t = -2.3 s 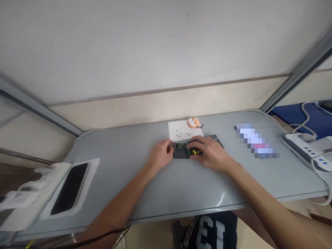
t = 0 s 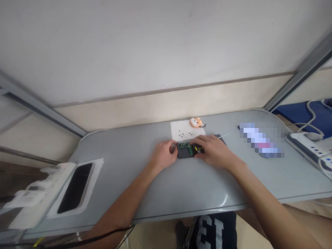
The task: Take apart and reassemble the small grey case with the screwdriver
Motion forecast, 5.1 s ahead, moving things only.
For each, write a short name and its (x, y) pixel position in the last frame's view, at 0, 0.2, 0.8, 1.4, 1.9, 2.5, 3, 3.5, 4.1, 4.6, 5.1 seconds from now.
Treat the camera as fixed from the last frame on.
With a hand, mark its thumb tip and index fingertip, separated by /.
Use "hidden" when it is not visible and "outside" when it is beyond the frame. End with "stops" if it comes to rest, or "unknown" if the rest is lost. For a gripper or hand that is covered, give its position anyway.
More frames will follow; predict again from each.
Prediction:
black and yellow screwdriver: (199, 149) (201, 149) (200, 150) (209, 127) (207, 126) (210, 126) (214, 127) (209, 129) (208, 129) (205, 131) (205, 132)
left hand: (175, 149)/(177, 147) (176, 149)/(177, 146) (175, 148)/(176, 146) (190, 154)/(192, 141) (197, 155)/(200, 139) (195, 155)/(199, 140) (195, 150)/(196, 139) (190, 143)/(191, 143) (191, 145)/(192, 147) (191, 147)/(191, 147) (196, 154)/(197, 140)
right hand: (198, 153)/(191, 145) (197, 153)/(192, 144) (196, 154)/(190, 145) (223, 110)/(210, 119) (216, 114)/(209, 122) (222, 113)/(213, 122) (225, 111)/(217, 122) (217, 113)/(211, 124) (211, 117)/(209, 121) (201, 124)/(204, 126) (201, 124)/(204, 127)

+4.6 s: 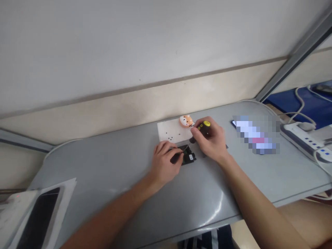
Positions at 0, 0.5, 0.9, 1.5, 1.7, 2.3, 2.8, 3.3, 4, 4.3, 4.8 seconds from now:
left hand: (181, 153)/(183, 153) (188, 161)/(188, 145) (188, 161)/(190, 148) (188, 161)/(187, 154) stops
right hand: (190, 129)/(195, 130) (191, 128)/(194, 130) (189, 130)/(194, 132) (187, 132)/(192, 134) (185, 134)/(190, 136) (190, 125)/(196, 131) (195, 127)/(197, 134) (202, 118)/(192, 126) (198, 122)/(203, 130) (207, 116)/(193, 124) (207, 115)/(195, 122)

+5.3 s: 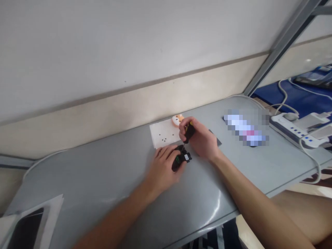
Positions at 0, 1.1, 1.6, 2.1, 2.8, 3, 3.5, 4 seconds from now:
black and yellow screwdriver: (188, 136) (189, 136) (189, 137) (191, 137) (195, 130) (193, 135) stops
right hand: (194, 118)/(185, 128) (191, 119)/(189, 128) (191, 121)/(192, 128) (190, 127)/(195, 130) (203, 111)/(190, 119) (195, 120)/(198, 128) (197, 117)/(198, 126) (190, 117)/(194, 126)

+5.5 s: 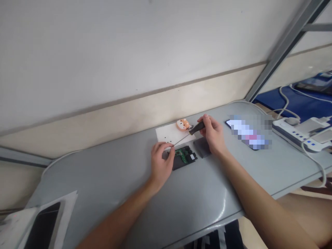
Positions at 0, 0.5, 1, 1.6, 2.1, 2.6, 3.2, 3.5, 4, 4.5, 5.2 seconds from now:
black and yellow screwdriver: (192, 131) (191, 133) (187, 137) (187, 138) (185, 140) (183, 144) (181, 146) (183, 145) (189, 139) (191, 138) (192, 137)
left hand: (172, 147)/(173, 148) (164, 154)/(166, 142) (166, 151)/(168, 146) (169, 154)/(173, 152) (170, 156)/(173, 155) (171, 156)/(174, 156) (171, 155)/(174, 155) (172, 154)/(174, 153) (173, 152)/(174, 152) (174, 151)/(174, 154) (176, 152)/(177, 153)
right hand: (204, 114)/(198, 123) (200, 116)/(196, 126) (192, 123)/(189, 130) (191, 125)/(188, 131) (186, 131)/(187, 134) (182, 140)/(183, 141) (183, 140)/(183, 143) (186, 138)/(186, 141) (197, 126)/(193, 131) (199, 124)/(196, 130) (201, 122)/(198, 129)

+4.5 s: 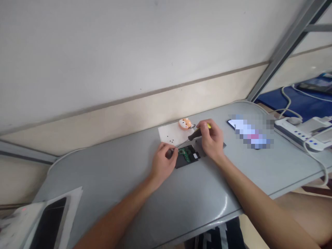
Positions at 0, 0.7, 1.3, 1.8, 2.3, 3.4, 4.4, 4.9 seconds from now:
black and yellow screwdriver: (193, 136) (194, 135) (195, 135) (195, 135) (193, 137) (188, 141) (182, 141) (180, 141)
right hand: (202, 122)/(198, 129) (203, 121)/(200, 128) (204, 118)/(200, 126) (203, 119)/(199, 126) (198, 122)/(196, 129) (190, 130)/(190, 134) (181, 130)/(180, 132) (179, 130)/(179, 134)

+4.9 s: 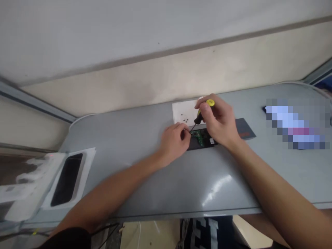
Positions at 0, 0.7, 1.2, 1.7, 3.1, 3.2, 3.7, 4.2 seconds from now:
black and yellow screwdriver: (199, 118) (204, 112) (208, 112) (208, 116) stops
right hand: (202, 103)/(198, 111) (215, 95)/(197, 108) (219, 91)/(204, 103) (215, 93)/(210, 105) (216, 92)/(216, 105) (225, 84)/(212, 101) stops

